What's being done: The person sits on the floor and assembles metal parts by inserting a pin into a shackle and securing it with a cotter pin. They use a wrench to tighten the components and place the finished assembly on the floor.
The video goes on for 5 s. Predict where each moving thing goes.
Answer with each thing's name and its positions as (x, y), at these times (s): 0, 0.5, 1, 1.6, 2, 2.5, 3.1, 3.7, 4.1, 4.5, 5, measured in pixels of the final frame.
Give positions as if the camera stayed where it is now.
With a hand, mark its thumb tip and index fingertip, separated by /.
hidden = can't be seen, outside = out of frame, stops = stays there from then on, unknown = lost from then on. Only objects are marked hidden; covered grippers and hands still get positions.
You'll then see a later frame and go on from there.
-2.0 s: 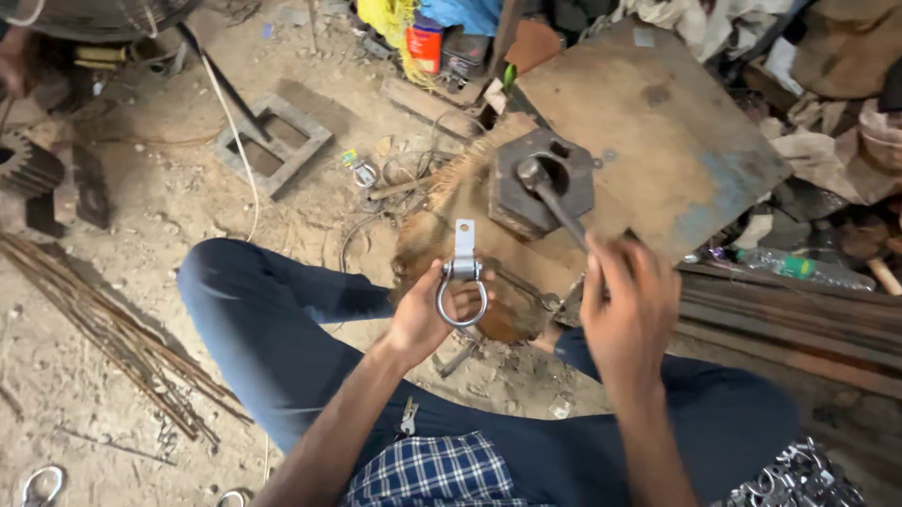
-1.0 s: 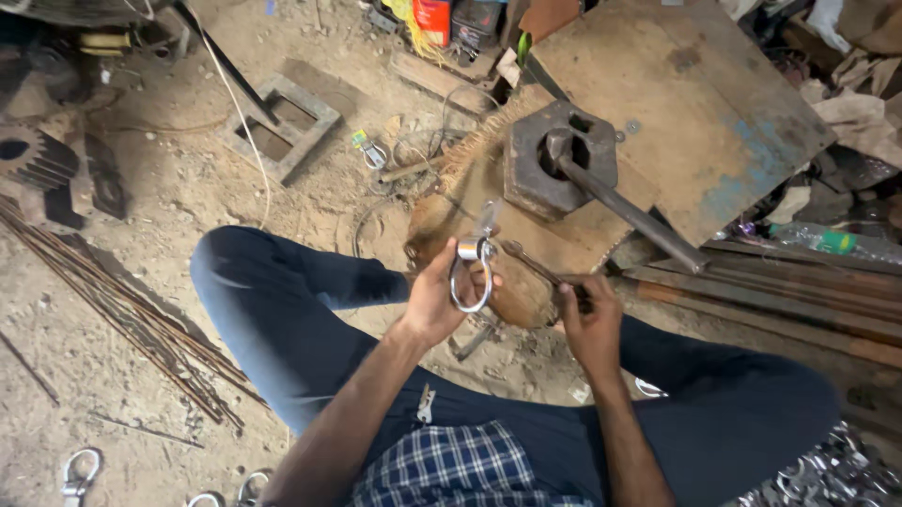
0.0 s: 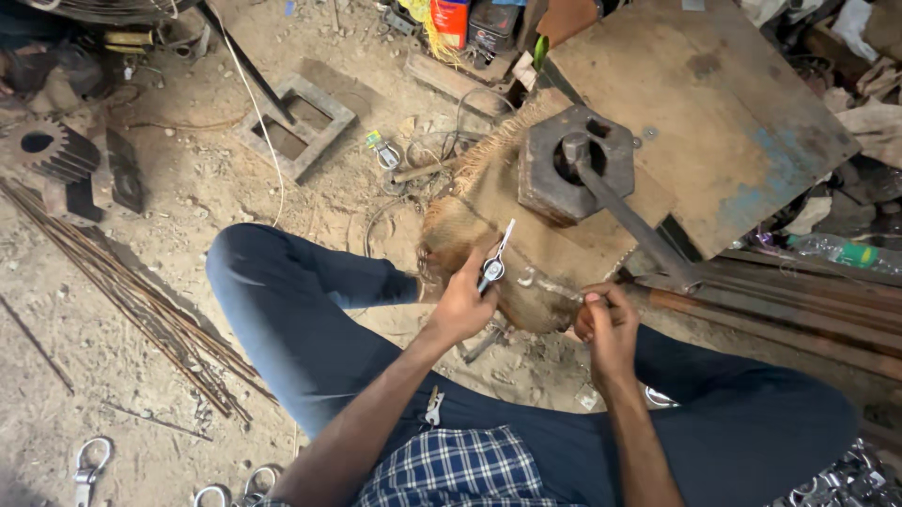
silver ring shackle with flat bracket: (493, 268) (511, 300) (519, 336) (520, 358) (519, 342) (513, 306) (484, 278) (515, 278) (526, 276) stops
small open-ended wrench: (557, 289) (560, 304) (559, 326) (557, 337) (556, 328) (557, 302) (522, 304) (565, 295) (574, 264) (567, 275) (562, 263)
left hand: (496, 286)/(495, 235) (501, 312)/(528, 266) (515, 351)/(531, 330) (517, 375)/(520, 357) (520, 359)/(531, 334) (519, 316)/(525, 292) (492, 286)/(490, 264) (520, 291)/(521, 265) (521, 294)/(526, 263) stops
right hand: (588, 295)/(582, 300) (591, 296)/(586, 304) (592, 297)/(585, 308) (583, 308)/(582, 318) (584, 300)/(579, 309) (589, 287)/(579, 291) (533, 319)/(541, 304) (588, 303)/(588, 293) (601, 272)/(595, 260) (592, 274)/(583, 264) (585, 257)/(577, 248)

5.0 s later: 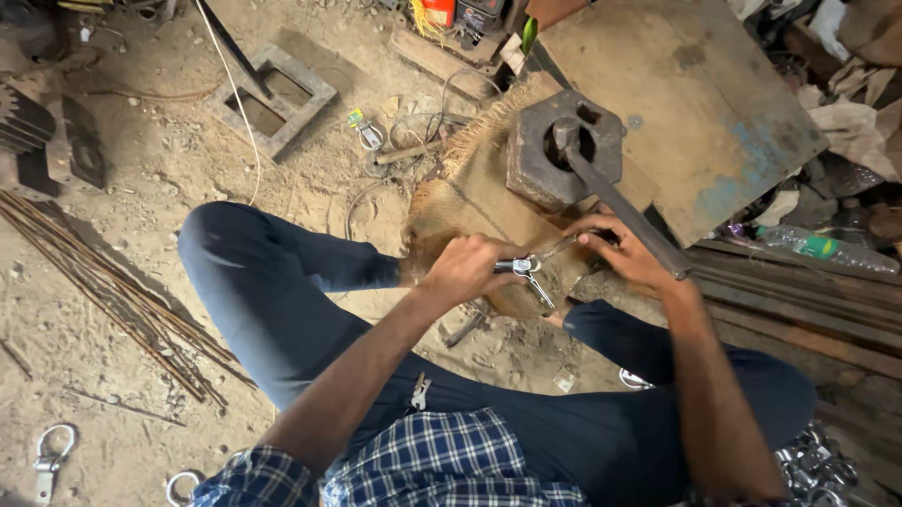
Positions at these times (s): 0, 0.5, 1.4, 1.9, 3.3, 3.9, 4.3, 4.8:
small open-ended wrench: (558, 246) (551, 246) (550, 290) (563, 261) (592, 294) (560, 264) (559, 263) (533, 292)
right hand: (579, 241)/(571, 232) (573, 243)/(565, 234) (563, 306)/(562, 297) (582, 259)/(576, 256) (600, 314)/(586, 300) (579, 265)/(570, 254) (577, 265)/(578, 258) (530, 318)/(537, 303)

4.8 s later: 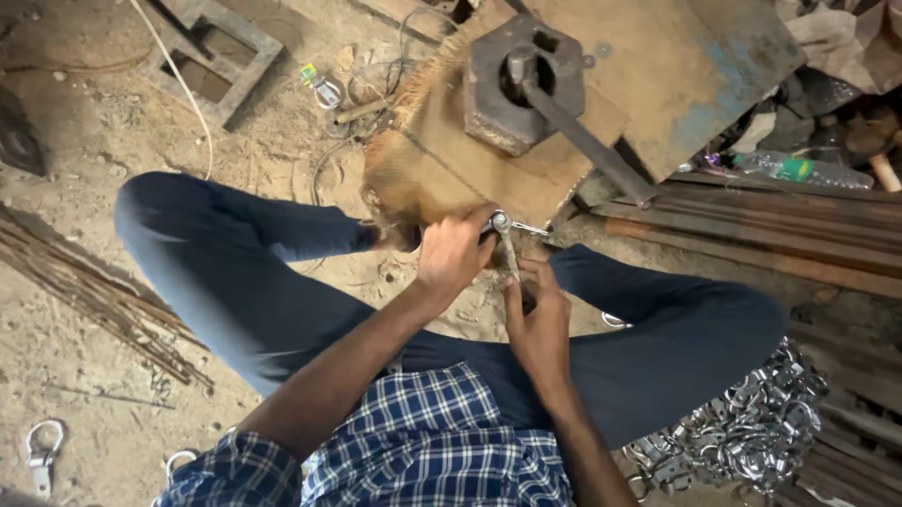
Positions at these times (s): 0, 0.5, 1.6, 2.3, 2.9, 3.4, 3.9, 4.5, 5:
silver ring shackle with flat bracket: (500, 221) (456, 185) (507, 229) (515, 237) (509, 228) (505, 233) (511, 237) (514, 243) (520, 240)
small open-ended wrench: (510, 256) (600, 254) (571, 252) (539, 215) (529, 257) (553, 254) (546, 226) stops
left hand: (494, 237)/(497, 209) (458, 185)/(455, 194) (522, 244)/(508, 221) (524, 253)/(509, 225) (513, 238)/(499, 222) (512, 244)/(498, 221) (517, 250)/(508, 230) (519, 256)/(512, 227) (521, 258)/(507, 204)
right hand: (508, 283)/(515, 267) (599, 276)/(598, 259) (585, 269)/(576, 253) (562, 211)/(545, 200) (535, 279)/(534, 252) (567, 281)/(564, 260) (563, 233)/(557, 219) (567, 213)/(561, 201) (560, 214)/(548, 197)

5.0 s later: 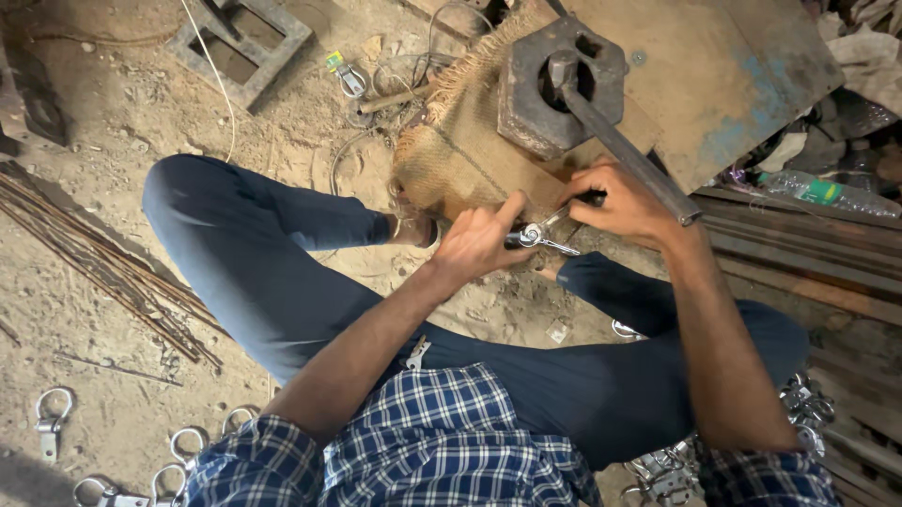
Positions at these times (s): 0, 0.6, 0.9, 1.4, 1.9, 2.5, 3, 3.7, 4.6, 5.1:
silver ring shackle with flat bracket: (530, 235) (526, 228) (523, 223) (519, 221) (505, 252) (532, 270) (531, 267) (524, 262) stops
small open-ended wrench: (557, 217) (544, 251) (523, 261) (545, 258) (569, 268) (612, 269) (603, 256) (602, 254) (592, 246) (602, 267)
left hand: (530, 253)/(519, 198) (532, 237)/(513, 207) (516, 227)/(512, 206) (529, 230)/(514, 205) (490, 235)/(503, 249) (521, 268)/(528, 249) (515, 265)/(512, 265) (510, 250)/(506, 245) (515, 252)/(514, 247) (511, 247)/(507, 241)
right hand: (573, 211)/(562, 194) (554, 264)/(555, 253) (517, 294)/(539, 246) (551, 281)/(539, 264) (534, 272)/(537, 267) (565, 261)/(564, 262) (565, 257)/(572, 263) (576, 256)/(569, 262) (585, 253)/(562, 263) (554, 268)/(559, 268)

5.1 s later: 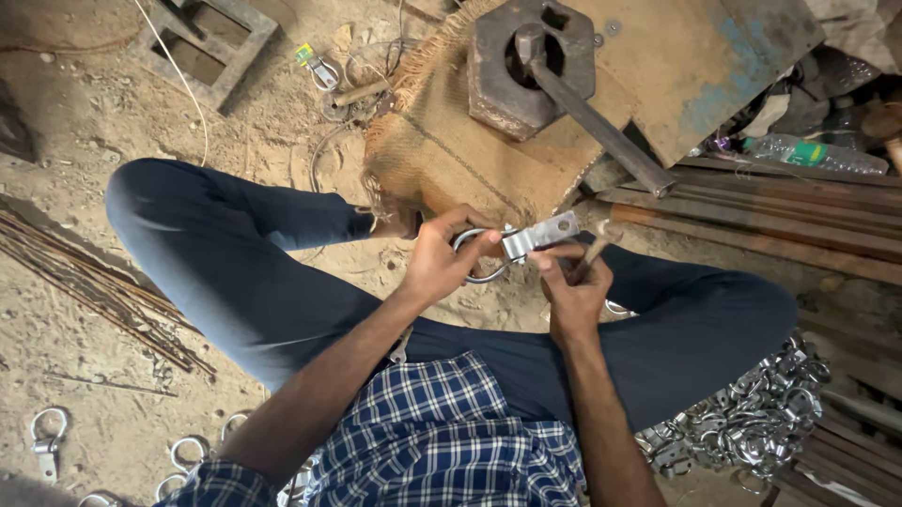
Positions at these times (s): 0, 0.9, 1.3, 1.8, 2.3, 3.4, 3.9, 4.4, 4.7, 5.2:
silver ring shackle with flat bracket: (514, 245) (509, 230) (499, 210) (494, 211) (496, 213) (508, 213) (513, 180) (508, 173) (537, 196) (537, 192)
small open-ended wrench: (593, 252) (596, 242) (599, 233) (605, 242) (595, 248) (576, 221) hidden hidden hidden hidden
left hand: (498, 236)/(494, 231) (498, 235)/(489, 225) (494, 221)/(478, 209) (490, 229)/(471, 207) (491, 231)/(484, 214) (497, 234)/(504, 192) (519, 209)/(510, 179) (497, 170)/(491, 128) (517, 172)/(522, 141) (553, 190)/(561, 180)
right hand: (544, 255)/(549, 255) (545, 249)/(559, 238) (564, 249)/(579, 228) (581, 262)/(582, 243) (563, 263)/(554, 265) (577, 250)/(567, 268) (548, 229)/(556, 224) (547, 244)/(558, 214) (528, 253)/(537, 226) (541, 237)/(549, 212)

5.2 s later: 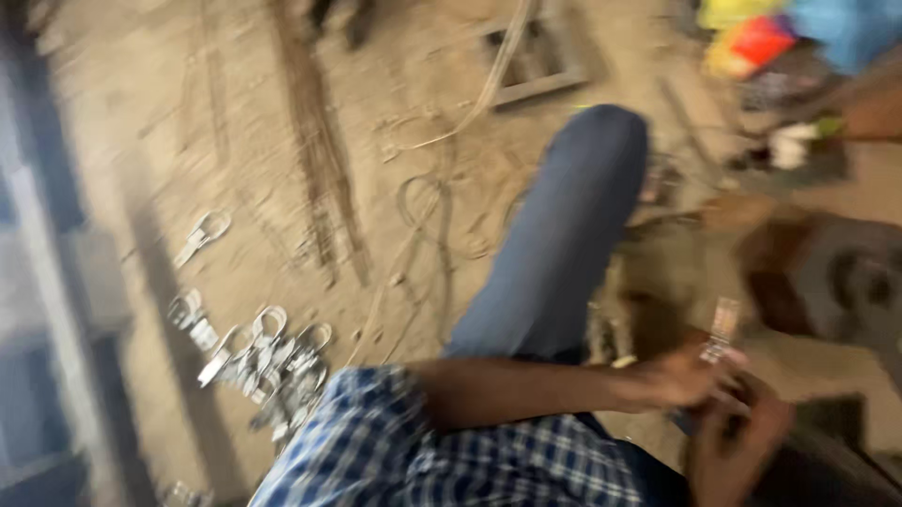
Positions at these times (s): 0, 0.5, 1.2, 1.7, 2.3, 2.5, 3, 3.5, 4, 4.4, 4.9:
silver ring shackle with flat bracket: (716, 348) (691, 336) (682, 343) (683, 344) (669, 326) (648, 302) (627, 278) (644, 282) (673, 307) (664, 278) (682, 264)
small open-ended wrench: hidden (730, 330) (727, 339) (729, 337) (746, 333) (767, 338) (761, 351) (760, 355) (752, 360) (888, 485) (888, 485)
left hand: (742, 358)/(743, 354) (713, 342)/(702, 354) (699, 362)/(687, 366) (701, 366)/(685, 352) (682, 343)/(681, 355) (649, 321)/(647, 333) (625, 293)/(631, 303) (637, 298)/(642, 311) (662, 320)/(666, 334) (662, 286)/(668, 293) (673, 275)/(663, 285)
right hand: (720, 392)/(739, 376) (676, 385)/(708, 354) (650, 387)/(690, 361) (655, 385)/(693, 361) (663, 370)/(699, 349) (673, 364)/(702, 348) (663, 361)/(692, 350) (659, 361)/(688, 353) (654, 362)/(691, 354) (758, 499)/(764, 463) outside

